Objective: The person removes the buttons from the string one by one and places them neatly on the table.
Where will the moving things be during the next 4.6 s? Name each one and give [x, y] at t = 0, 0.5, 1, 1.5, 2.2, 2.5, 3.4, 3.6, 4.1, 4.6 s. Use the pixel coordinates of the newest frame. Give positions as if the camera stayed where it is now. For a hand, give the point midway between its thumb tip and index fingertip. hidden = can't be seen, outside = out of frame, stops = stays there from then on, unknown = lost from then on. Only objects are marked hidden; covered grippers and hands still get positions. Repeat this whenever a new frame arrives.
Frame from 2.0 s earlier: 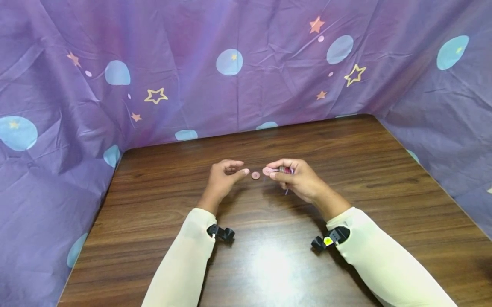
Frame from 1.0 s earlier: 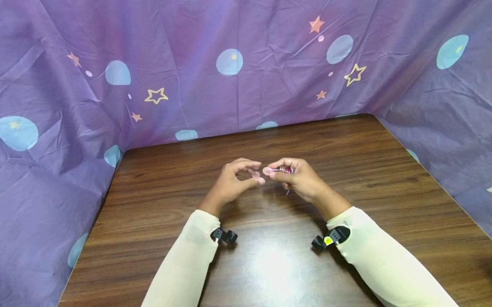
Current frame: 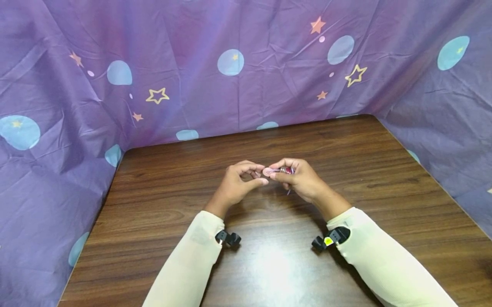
purple string with threaded buttons: [286, 171] [285, 172] [286, 171] [287, 171] [291, 168] [295, 164] [299, 160] stops
left hand: [272, 174] [273, 174] [273, 175] [273, 175] [271, 175] [271, 174] [270, 171] [274, 170] [279, 167] [282, 170]
right hand: [276, 173] [275, 174] [275, 174] [277, 174] [283, 171] [288, 166] [298, 158] stops

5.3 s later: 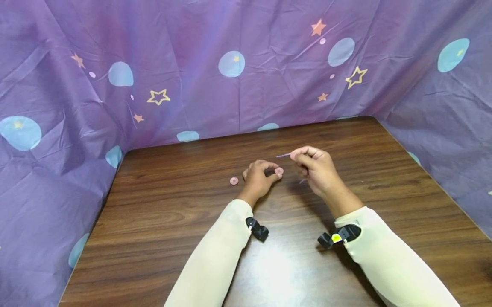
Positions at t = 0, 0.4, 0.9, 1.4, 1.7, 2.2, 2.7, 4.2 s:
purple string with threaded buttons: [301, 159] [298, 156] [294, 158] [295, 158] [304, 156] [314, 159] [317, 160] [305, 169]
gray button: hidden hidden hidden hidden hidden [303, 158] [303, 157] [288, 169]
left hand: [286, 171] [287, 170] [288, 171] [288, 171] [288, 170] [289, 171] [287, 171] [272, 186]
right hand: [299, 155] [298, 155] [288, 157] [295, 157] [298, 155] [307, 158] [309, 158] [296, 170]

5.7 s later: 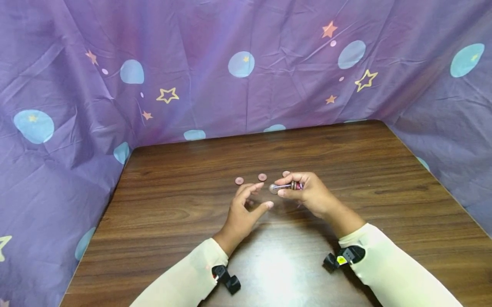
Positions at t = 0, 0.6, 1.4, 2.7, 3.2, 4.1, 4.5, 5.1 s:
gray button: [274, 188] [268, 194] [266, 195] [256, 194] [252, 193] [237, 192] stops
left hand: [274, 193] [276, 196] [275, 196] [266, 194] [262, 194] [246, 191] stops
right hand: [283, 188] [279, 194] [279, 195] [283, 189] [287, 183] [291, 180] [288, 181] [286, 178]

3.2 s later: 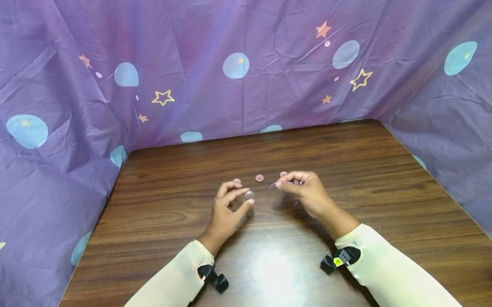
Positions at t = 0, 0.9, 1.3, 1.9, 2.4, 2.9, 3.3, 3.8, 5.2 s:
gray button: [249, 194] [234, 193] [236, 194] [236, 195] stops
left hand: [259, 195] [243, 193] stops

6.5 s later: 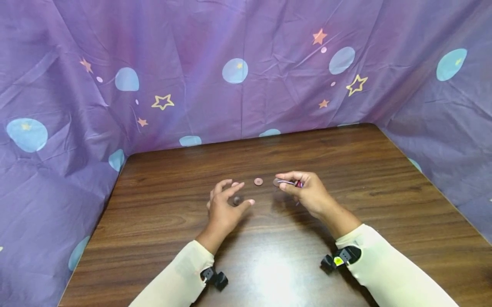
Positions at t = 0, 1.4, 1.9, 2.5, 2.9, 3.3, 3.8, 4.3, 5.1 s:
gray button: [277, 182] [275, 183] [274, 184] [269, 184] [265, 183] [262, 183] [259, 182] [253, 183] [256, 189]
left hand: [256, 190] [281, 184] [282, 185] [278, 184] [274, 184] [271, 184] [267, 184] [261, 183] [264, 189]

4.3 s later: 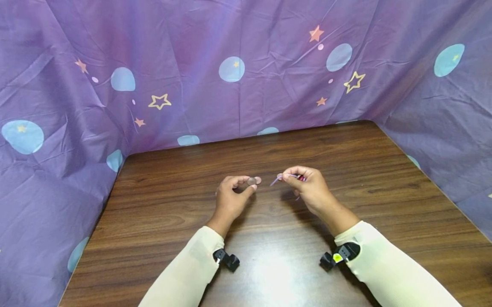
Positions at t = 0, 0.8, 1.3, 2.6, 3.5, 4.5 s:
gray button: [251, 182] [254, 188] [256, 189] [259, 193] stops
left hand: [259, 182] [262, 188] [263, 190] [267, 192] stops

